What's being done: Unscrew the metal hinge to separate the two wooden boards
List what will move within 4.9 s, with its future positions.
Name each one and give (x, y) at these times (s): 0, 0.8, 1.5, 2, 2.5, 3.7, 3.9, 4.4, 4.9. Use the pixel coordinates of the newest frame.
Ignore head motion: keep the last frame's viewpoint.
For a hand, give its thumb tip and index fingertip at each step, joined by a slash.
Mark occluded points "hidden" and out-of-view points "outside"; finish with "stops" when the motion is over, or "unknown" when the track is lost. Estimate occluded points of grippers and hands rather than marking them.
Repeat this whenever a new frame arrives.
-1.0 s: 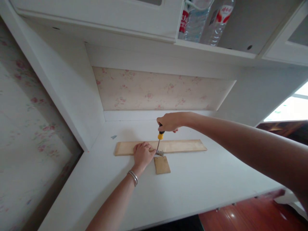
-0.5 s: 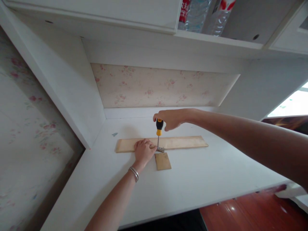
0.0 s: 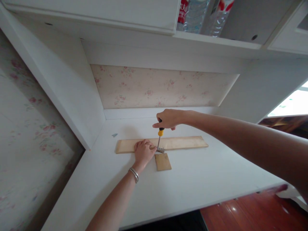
yellow and black screwdriver: (160, 133) (161, 133) (187, 142) (186, 144) stops
left hand: (155, 147)/(153, 146) (155, 147)/(154, 146) (159, 148)/(161, 150) (159, 147)/(159, 150) (164, 144)/(161, 145) (162, 147)/(160, 148) (161, 147)/(159, 148) (160, 140)/(156, 143) (160, 143)/(157, 146)
right hand: (159, 129)/(160, 125) (164, 126)/(159, 126) (194, 146)/(195, 143) (193, 151)/(193, 149) stops

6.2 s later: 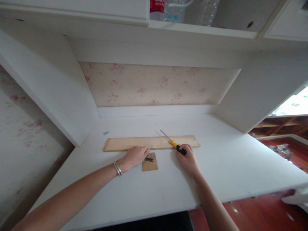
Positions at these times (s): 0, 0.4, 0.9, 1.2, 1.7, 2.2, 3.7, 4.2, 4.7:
metal hinge: (149, 158) (147, 159) (144, 160) (143, 160) (143, 160) (143, 160) (136, 149) (101, 134) (101, 134)
left hand: (149, 151)/(146, 155) (149, 154)/(149, 158) (146, 157)/(144, 161) (143, 153)/(143, 156) (109, 135)/(109, 135) (107, 135)/(107, 136) (136, 148)/(136, 150) (100, 132)/(100, 135) (104, 132)/(103, 132)

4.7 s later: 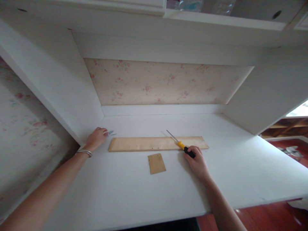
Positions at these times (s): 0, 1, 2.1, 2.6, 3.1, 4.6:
yellow and black screwdriver: (181, 145) (184, 144) (154, 138) (121, 132) (115, 132) (118, 134)
long wooden board: (158, 143) (146, 122) (137, 117) stops
small square wooden board: (156, 164) (156, 164) (156, 164) (156, 164) (154, 161) (128, 132)
left hand: (109, 132)/(108, 131) (137, 128)/(142, 119) (138, 137)/(139, 135) (127, 146)/(123, 135) (117, 143)/(115, 136) (156, 162)/(156, 149)
right hand: (187, 154)/(189, 152) (188, 151)/(191, 149) (155, 143)/(152, 141) (122, 138)/(120, 135) (154, 167)/(150, 171) (155, 156)/(150, 151)

